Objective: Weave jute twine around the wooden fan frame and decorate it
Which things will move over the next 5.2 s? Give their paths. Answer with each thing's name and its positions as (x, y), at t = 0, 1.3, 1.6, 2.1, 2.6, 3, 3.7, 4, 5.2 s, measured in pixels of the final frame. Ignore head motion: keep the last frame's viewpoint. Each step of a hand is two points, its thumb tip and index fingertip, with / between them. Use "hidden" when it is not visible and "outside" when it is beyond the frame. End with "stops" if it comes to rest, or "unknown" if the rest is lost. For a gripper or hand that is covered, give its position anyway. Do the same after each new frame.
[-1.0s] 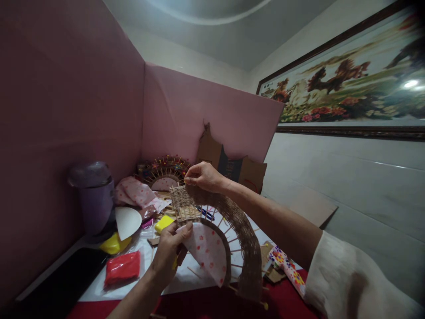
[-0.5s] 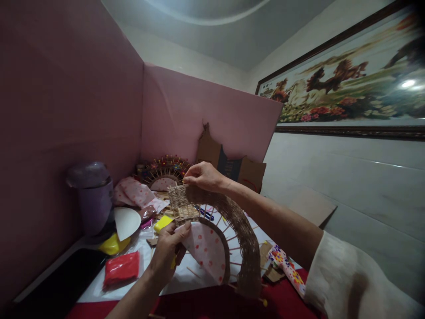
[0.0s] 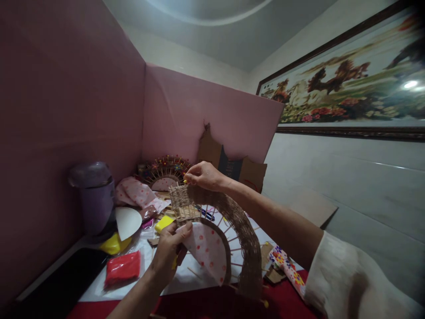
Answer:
woven jute fan with pink dotted center: (217, 231) (219, 233) (219, 233) (219, 234) (220, 234) (220, 234) (218, 232) (212, 224) (204, 209)
tiny yellow clay ball: (185, 182) hidden (186, 183) (186, 183) (186, 183) (186, 183) (184, 183) (175, 185) (168, 190)
right hand: (185, 177)/(187, 184) (183, 181)/(184, 183) (182, 177)/(186, 183) (183, 179)/(185, 184) (183, 180)/(185, 184) (182, 179)/(186, 184) (188, 171)/(190, 174) (208, 179)/(204, 184) (214, 225)/(210, 228)

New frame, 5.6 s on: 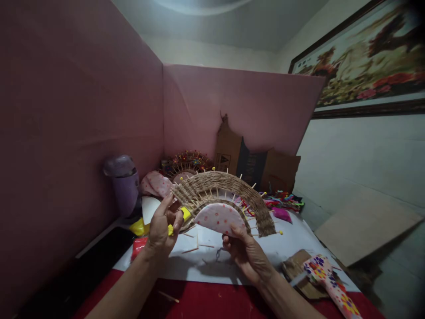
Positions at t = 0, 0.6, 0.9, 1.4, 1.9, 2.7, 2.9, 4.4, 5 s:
small lump of yellow clay: (170, 229) (165, 229) (165, 229) (165, 229) (166, 230) (166, 229) (168, 229) hidden (174, 220)
tiny yellow clay ball: (181, 179) (179, 181) (179, 181) (179, 181) (179, 182) (178, 182) (178, 182) (174, 187) hidden
left hand: (176, 195)/(181, 196) (170, 196)/(173, 199) (171, 197)/(174, 199) (170, 196)/(171, 202) (172, 197)/(172, 203) (172, 195)/(172, 204) (174, 196)/(172, 205) (179, 202)/(175, 192) (170, 203)/(173, 204)
right hand: (231, 225)/(230, 224) (227, 230)/(227, 229) (227, 231)/(227, 229) (226, 230)/(225, 229) (226, 231)/(226, 229) (226, 230)/(226, 228) (226, 231)/(226, 229) (224, 232)/(222, 231) (230, 226)/(232, 224)

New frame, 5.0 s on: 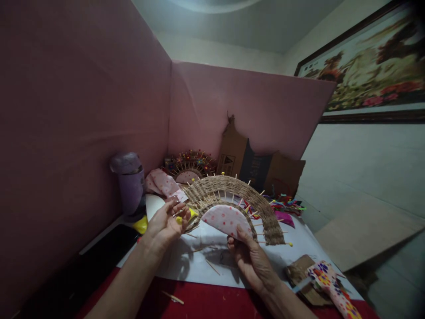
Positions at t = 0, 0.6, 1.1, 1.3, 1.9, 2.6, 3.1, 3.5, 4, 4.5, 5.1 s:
woven jute fan with pink dotted center: (228, 206) (226, 212) (214, 220) stops
small lump of yellow clay: (179, 220) (168, 228) (166, 225) (177, 231) (223, 246) (231, 244) (227, 244) (225, 245) (225, 244) (223, 246) (215, 256)
left hand: (176, 202)/(179, 204) (168, 195)/(174, 204) (167, 194)/(169, 202) (183, 198)/(187, 208) (222, 224)/(227, 230) (232, 233)/(229, 252) (201, 203)/(203, 201) (176, 200)/(182, 201) (173, 197)/(177, 196) (174, 208)/(176, 209) (174, 212)/(179, 212)
right hand: (237, 229)/(237, 226) (234, 225)/(236, 226) (231, 237)/(223, 246) (224, 241)/(218, 257) (229, 251)/(222, 243) (231, 250)/(227, 242) (232, 249)/(229, 243) (229, 252)/(226, 245) (228, 251)/(225, 245) (227, 253)/(224, 248) (219, 259)/(214, 256)

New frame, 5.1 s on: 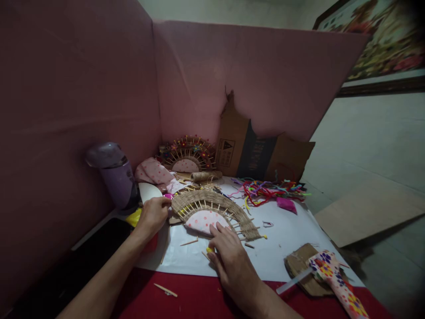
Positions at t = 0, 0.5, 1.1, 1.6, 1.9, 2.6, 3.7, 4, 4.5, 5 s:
woven jute fan with pink dotted center: (210, 212) (210, 212) (210, 212) (210, 212) (210, 212) (210, 212) (212, 208) (210, 207) stops
left hand: (167, 205)/(174, 204) (168, 206)/(174, 204) (167, 206)/(173, 203) (170, 213)/(178, 211) (175, 203)/(176, 202) (206, 227)/(208, 212) (210, 227)/(217, 209) (213, 226)/(222, 206) (213, 221)/(222, 208) (215, 224)/(223, 210)

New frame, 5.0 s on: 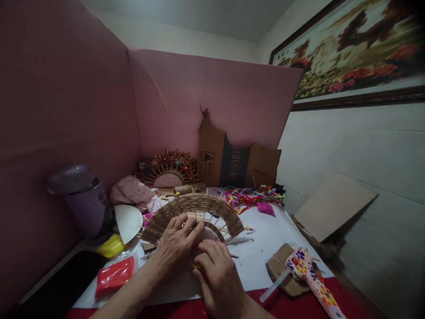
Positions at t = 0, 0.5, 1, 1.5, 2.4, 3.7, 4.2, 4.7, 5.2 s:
woven jute fan with pink dotted center: (193, 220) (196, 224) (194, 223) (192, 219) (193, 234) stops
small lump of yellow clay: (195, 267) (205, 250) (206, 248) (203, 249) hidden hidden hidden hidden hidden
left hand: (198, 240)/(205, 224) (201, 244)/(209, 224) (201, 244)/(208, 224) (197, 239)/(205, 223) (214, 256)/(216, 254) (126, 237)/(127, 242) (121, 228)/(119, 235) (114, 253)/(121, 258) (128, 288)/(129, 274)
right hand: (200, 270)/(195, 267) (209, 252)/(205, 250) (210, 250)/(204, 248) (207, 254)/(203, 252) (209, 255)/(206, 257) (205, 261)/(201, 268) (205, 263)/(201, 269) stops

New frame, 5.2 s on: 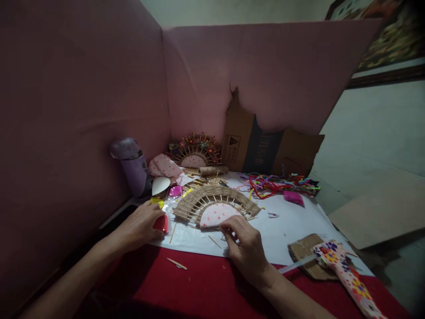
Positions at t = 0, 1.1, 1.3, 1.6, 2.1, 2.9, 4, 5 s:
red clay packet: (159, 223) (222, 211) (222, 211) (217, 213) (217, 214) (217, 215) (217, 218) (219, 221)
left hand: (165, 233)/(165, 224) (224, 214)/(229, 206) (222, 215)/(227, 206) (219, 215)/(223, 206) (219, 214)/(222, 209) (219, 216)/(221, 213) (218, 218)/(218, 217) (218, 219)/(219, 220)
right hand: (226, 228)/(222, 232) (236, 210)/(231, 215) (232, 211)/(231, 217) (227, 215)/(226, 220) (228, 216)/(226, 221) (226, 217)/(227, 223) (226, 220)/(223, 228) (227, 223)/(224, 228)

